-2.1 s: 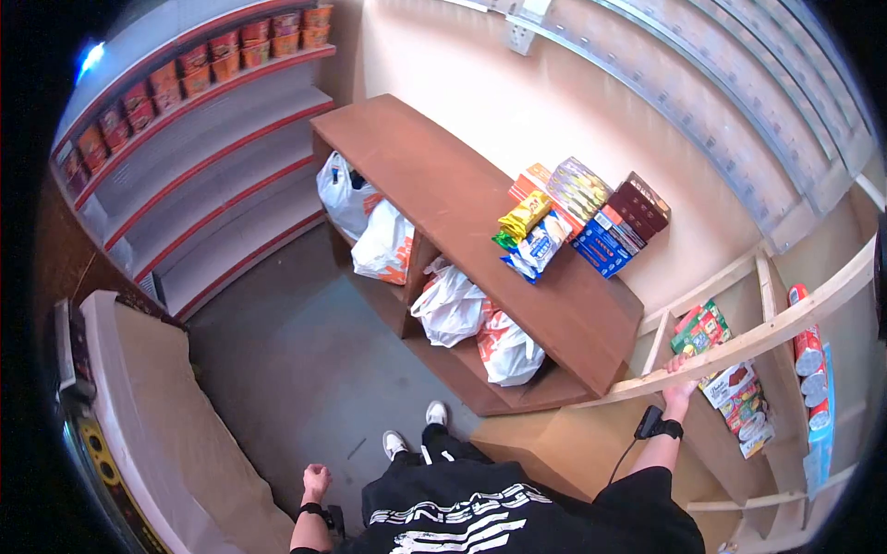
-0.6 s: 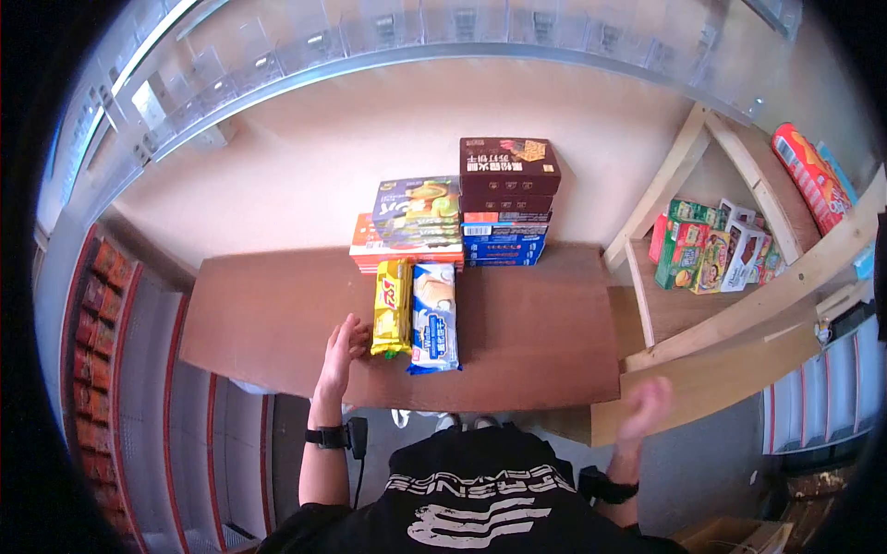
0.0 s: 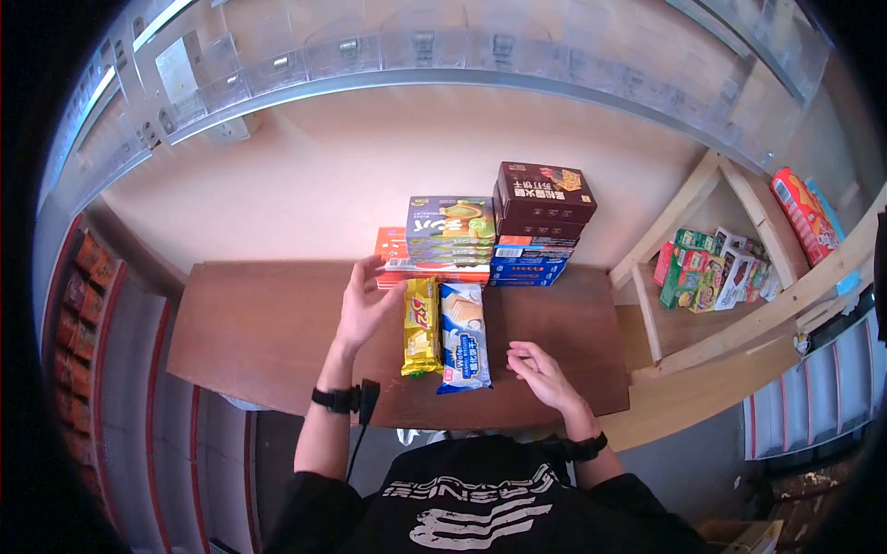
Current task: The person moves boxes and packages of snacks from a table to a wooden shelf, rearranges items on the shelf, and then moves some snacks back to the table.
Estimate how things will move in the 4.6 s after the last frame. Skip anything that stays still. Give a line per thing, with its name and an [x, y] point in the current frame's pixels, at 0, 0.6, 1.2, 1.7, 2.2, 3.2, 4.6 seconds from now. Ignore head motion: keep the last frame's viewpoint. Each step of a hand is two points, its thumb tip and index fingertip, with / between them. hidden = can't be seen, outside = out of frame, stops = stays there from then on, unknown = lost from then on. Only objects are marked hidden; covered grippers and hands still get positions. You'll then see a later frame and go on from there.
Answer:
stack of purple snack boxes: [450, 229] [451, 227] [450, 230] [416, 232] [365, 251] [603, 502] [730, 510]
left hand: [404, 286]/[382, 260] [436, 264]/[416, 214] [435, 267]/[418, 216] [398, 269]/[385, 221] [353, 290]/[338, 245] [570, 533]/[589, 480] [739, 487]/[731, 487]
right hand: [514, 360]/[512, 345] [583, 391]/[580, 383] [581, 396]/[580, 387] [580, 405]/[579, 396] [565, 434]/[564, 426] [640, 514]/[629, 486] [746, 516]/[740, 510]

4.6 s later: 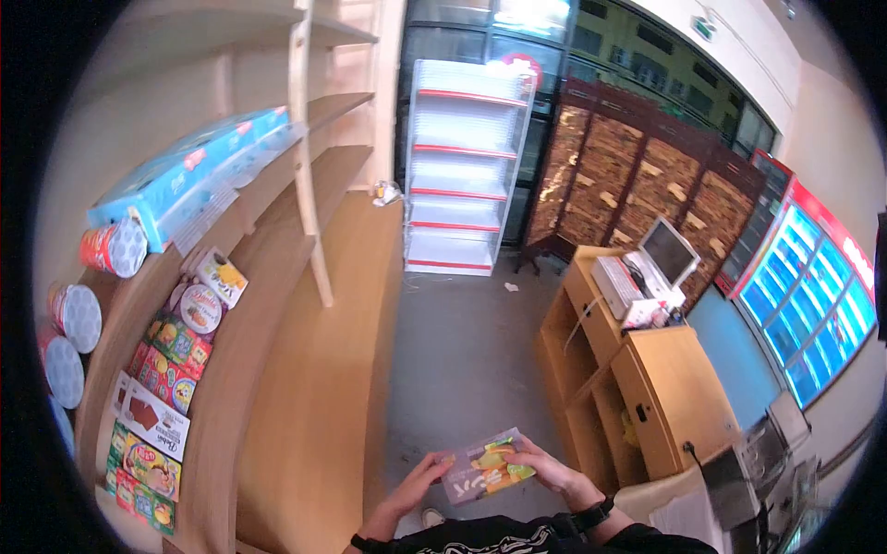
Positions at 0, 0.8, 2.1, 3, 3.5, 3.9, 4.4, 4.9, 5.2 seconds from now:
stack of purple snack boxes: [486, 467] [394, 394] [333, 242] [270, 257] [242, 265] stops
left hand: [445, 461]/[449, 453] [381, 389]/[378, 391] [239, 322]/[236, 330] [235, 329]/[228, 342] [235, 333]/[227, 346] [237, 329]/[237, 330] [414, 425]/[417, 431] [495, 439]/[499, 443] [524, 463]/[527, 465]
right hand: [506, 454]/[500, 438] [415, 342]/[405, 349] [334, 240]/[325, 240] [236, 249]/[232, 254] [236, 256]/[230, 258] [248, 254]/[241, 254] [278, 264]/[265, 245] [297, 266]/[288, 253] [331, 364]/[314, 361]

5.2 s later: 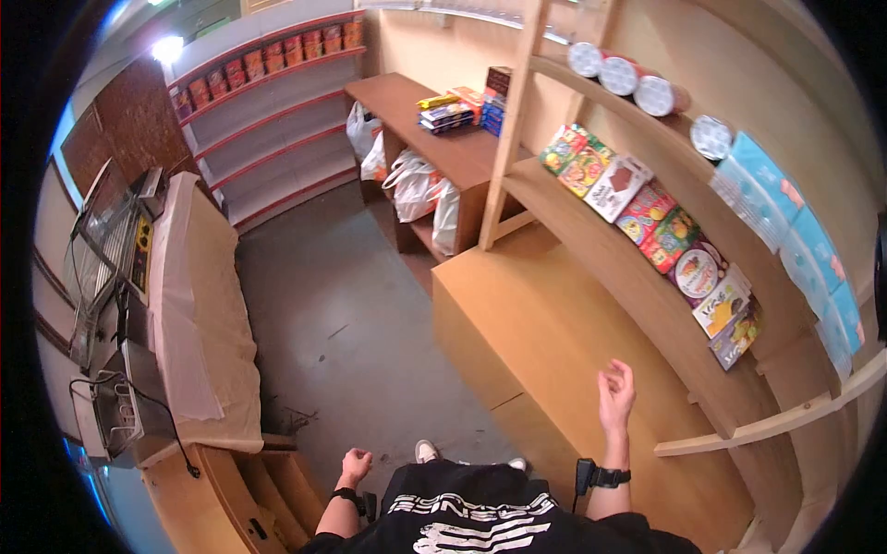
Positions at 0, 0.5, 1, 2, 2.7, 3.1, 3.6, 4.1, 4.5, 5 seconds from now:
stack of blue and white wafer packs: [446, 116] [446, 116] [446, 116] [446, 116] [446, 116] [446, 116] [446, 116] [446, 116] [441, 117] [435, 133]
left hand: [370, 456]/[366, 457] [347, 478]/[350, 481] [302, 426]/[305, 432] [256, 283]/[256, 287] [295, 226]/[294, 231] [362, 116]/[363, 120] [422, 97]/[425, 106] [438, 107]/[440, 121] [434, 107]/[437, 120] [426, 104]/[428, 118]
right hand: [602, 375]/[613, 362] [471, 282]/[474, 276] [357, 212]/[358, 208] [357, 163]/[363, 163] [422, 123]/[429, 126] [440, 121]/[447, 129] [442, 107]/[442, 119] [435, 109]/[441, 119] [427, 110]/[433, 119] [423, 122]/[433, 141]

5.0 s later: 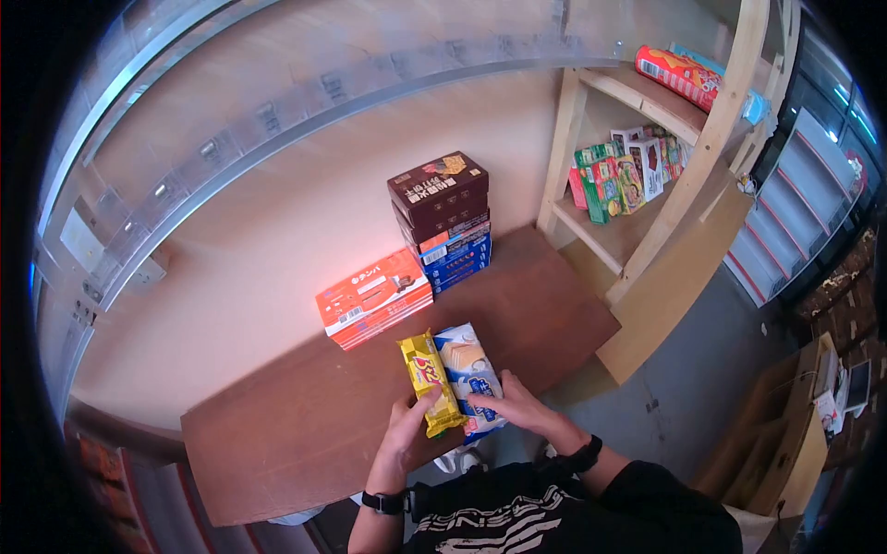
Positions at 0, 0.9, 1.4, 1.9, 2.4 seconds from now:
stack of yellow and green wafer packs: [430, 382] [433, 393] [351, 431] [286, 444] [287, 442]
stack of blue and white wafer packs: [470, 378] [479, 388] [426, 411] [322, 429] [322, 430]
left hand: [434, 390]/[436, 389] [437, 401]/[434, 393] [353, 437]/[348, 424] [284, 444]/[293, 436] [284, 442]/[293, 434]
right hand: [472, 399]/[491, 382] [473, 407]/[480, 378] [425, 428]/[429, 399] [315, 448]/[333, 417] [315, 442]/[337, 401]

